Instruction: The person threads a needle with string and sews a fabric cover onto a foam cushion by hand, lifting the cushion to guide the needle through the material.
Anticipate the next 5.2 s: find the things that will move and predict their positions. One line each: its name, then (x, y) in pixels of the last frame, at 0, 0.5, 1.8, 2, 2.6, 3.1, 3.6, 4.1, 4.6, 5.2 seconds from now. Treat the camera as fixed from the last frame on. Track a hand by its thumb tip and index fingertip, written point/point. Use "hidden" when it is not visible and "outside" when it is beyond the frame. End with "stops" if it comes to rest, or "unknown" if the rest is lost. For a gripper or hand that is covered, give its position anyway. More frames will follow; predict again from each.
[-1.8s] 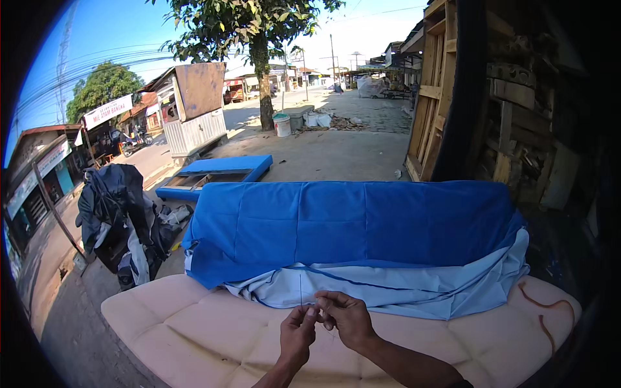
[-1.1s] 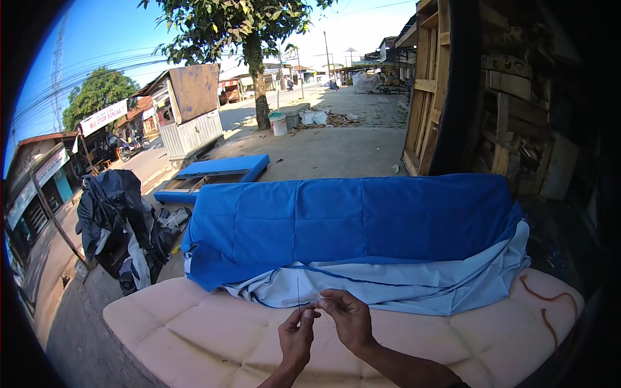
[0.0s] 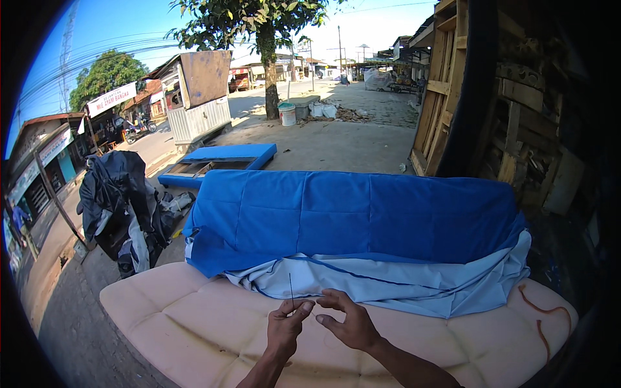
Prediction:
long metal needle: (291, 292) (292, 294) (318, 298) (319, 298) (319, 298) (318, 297) (320, 297) stops
thin string strand: (314, 302) (320, 308) (330, 299) stops
left hand: (308, 303)/(311, 304) (311, 304)/(318, 305) (316, 309)/(327, 313) (315, 310)/(327, 312) (315, 309)/(327, 311) stops
right hand: (319, 315)/(326, 289) (324, 314)/(327, 307) (345, 302)/(337, 300) (344, 302)/(336, 299) stops

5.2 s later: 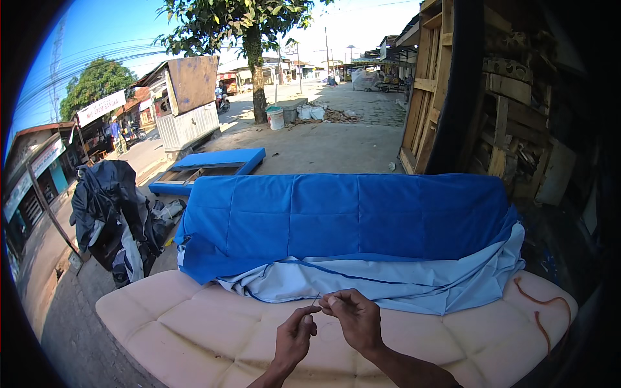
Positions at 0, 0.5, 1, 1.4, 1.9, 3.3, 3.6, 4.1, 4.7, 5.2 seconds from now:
long metal needle: (315, 301) hidden hidden hidden (398, 284) (372, 304) (372, 298) (370, 298) (367, 306) (353, 325)
blue fabric cover: (347, 237) (347, 237) (347, 237) (347, 237) (365, 239) (365, 241) (363, 242) stops
thin string strand: (323, 298) (322, 304) (484, 213) (475, 235) (410, 271) hidden hidden hidden hidden hidden
left hand: (310, 314)/(317, 309) (311, 316)/(317, 308) (333, 319)/(334, 317) (348, 299)/(351, 285) (361, 298)/(360, 289) (352, 316)/(355, 312) (356, 312)/(359, 309) (358, 313)/(360, 310) (357, 319)/(359, 317) (356, 313)/(358, 311)
right hand: (334, 299)/(329, 299) (329, 301)/(325, 298) (489, 220)/(486, 218) (481, 238)/(478, 238) (411, 269)/(409, 270) (387, 286)/(385, 289) (392, 282)/(390, 284) (384, 281)/(382, 283) (372, 290)/(371, 293) (366, 305)/(364, 310)

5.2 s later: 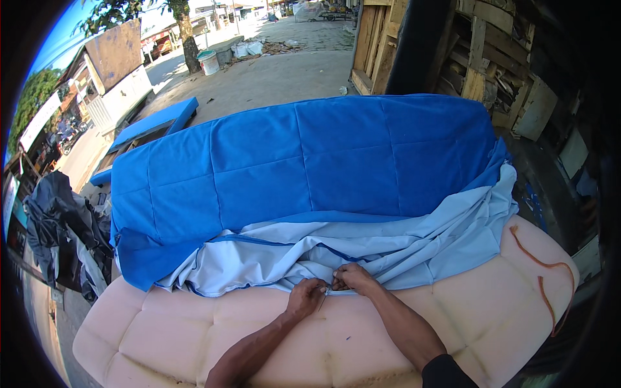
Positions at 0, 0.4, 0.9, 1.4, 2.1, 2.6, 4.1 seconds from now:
long metal needle: (322, 301) (321, 305) (323, 307) (321, 309) (283, 331) hidden hidden
blue fabric cover: (310, 199) (316, 196) (315, 197) (314, 198) (315, 208) (317, 203) (284, 244)
left hand: (323, 289)/(325, 286) (320, 289)/(319, 284) (325, 302)/(321, 300) (324, 303)/(324, 308) (273, 353)/(272, 353) (313, 314)/(307, 314) (288, 308)/(294, 309)
right hand: (334, 274)/(333, 279) (328, 275)/(328, 280) (325, 269)/(326, 273) (328, 274)/(329, 276) (324, 308)/(323, 305) (344, 305)/(342, 299) (342, 305)/(342, 296)

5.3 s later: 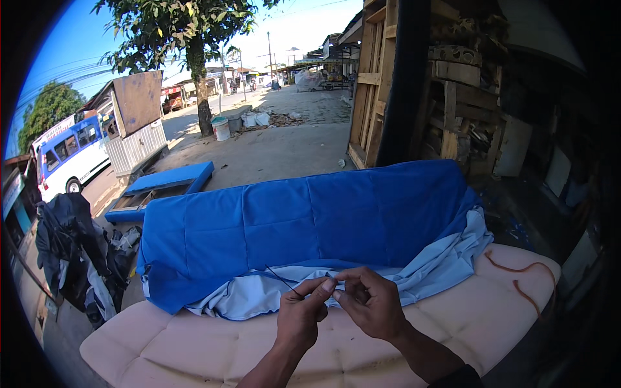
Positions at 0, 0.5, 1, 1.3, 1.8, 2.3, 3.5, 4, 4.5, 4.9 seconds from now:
long metal needle: (284, 282) (340, 277) (343, 280) (339, 283) (339, 282) (339, 282) hidden (336, 317) hidden hidden
thin string strand: (335, 282) (353, 268) (352, 275) (348, 280) (348, 278) (347, 279) (358, 276) (329, 299) hidden hidden
left hand: (330, 283)/(335, 281) (333, 286)/(342, 287) (341, 292)/(347, 291) (335, 292)/(339, 290) (333, 292)/(337, 289) (333, 291)/(338, 291) (331, 301)/(333, 300) (310, 303)/(308, 298) (318, 303)/(319, 301) (297, 362)/(298, 351)
right hand: (337, 298)/(338, 281) (361, 275)/(363, 269) (356, 278)/(357, 275) (355, 280)/(355, 278) (357, 278)/(356, 278) (356, 278)/(355, 276) (369, 270)/(368, 270) (340, 302)/(342, 301) (332, 335)/(332, 333) (535, 308)/(539, 295)

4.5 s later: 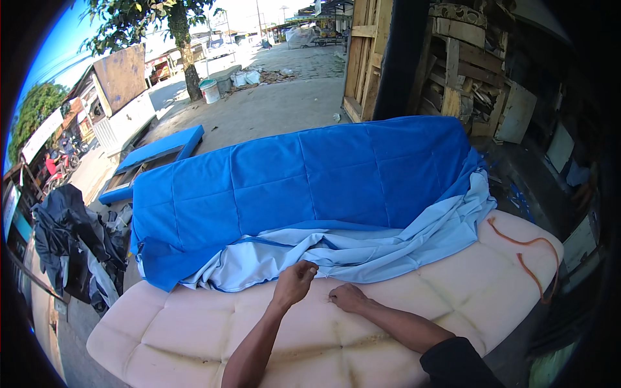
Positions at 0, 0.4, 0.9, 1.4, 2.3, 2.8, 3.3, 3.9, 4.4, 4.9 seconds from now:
long metal needle: hidden hidden hidden hidden hidden (548, 285) (465, 352) outside (233, 323) (202, 339)
pink foam cushion: (338, 328) (338, 328) (372, 309) (342, 277) (355, 283) (337, 327) (331, 319) stops
orange rope: (549, 242) (549, 242) (549, 242) (549, 242) (549, 242) (549, 242) (549, 242) (535, 260) (346, 366) (287, 377)
left hand: (314, 270)/(315, 268) (293, 338)/(294, 325) outside/(316, 360) (286, 338)/(296, 309) (282, 325)/(287, 292) outside outside outside (256, 338)/(267, 337) (220, 358)/(234, 352)
right hand: (331, 302)/(331, 300) (539, 292)/(545, 278) (474, 311)/(482, 297) (325, 302)/(329, 296) outside (517, 307)/(510, 311) (421, 378)/(424, 370) (489, 275)/(491, 276) (256, 357)/(268, 348) (221, 351)/(233, 340)

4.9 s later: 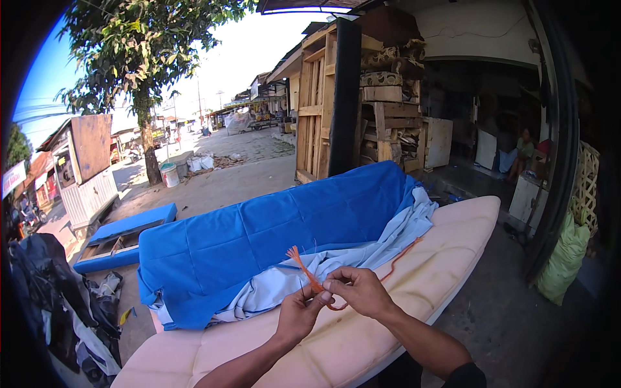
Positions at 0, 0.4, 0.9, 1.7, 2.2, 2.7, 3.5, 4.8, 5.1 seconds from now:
long metal needle: (303, 292) (317, 287) hidden hidden hidden hidden (297, 304) hidden hidden
orange rope: (374, 283) (366, 299) (351, 284) (409, 250) (379, 272) (345, 280) stops
thin string strand: hidden (356, 277) (419, 257) (501, 219) hidden hidden (304, 279) (194, 289) (194, 294)
left hand: (327, 291)/(330, 292) (337, 289)/(334, 293) (217, 270)/(214, 270) (463, 238)/(459, 244) (319, 286)/(316, 296) (300, 269)/(306, 274) (296, 294)/(305, 292) (153, 279)/(156, 279) (146, 284)/(149, 284)
right hand: (326, 285)/(326, 283) (366, 261)/(359, 266) unknown

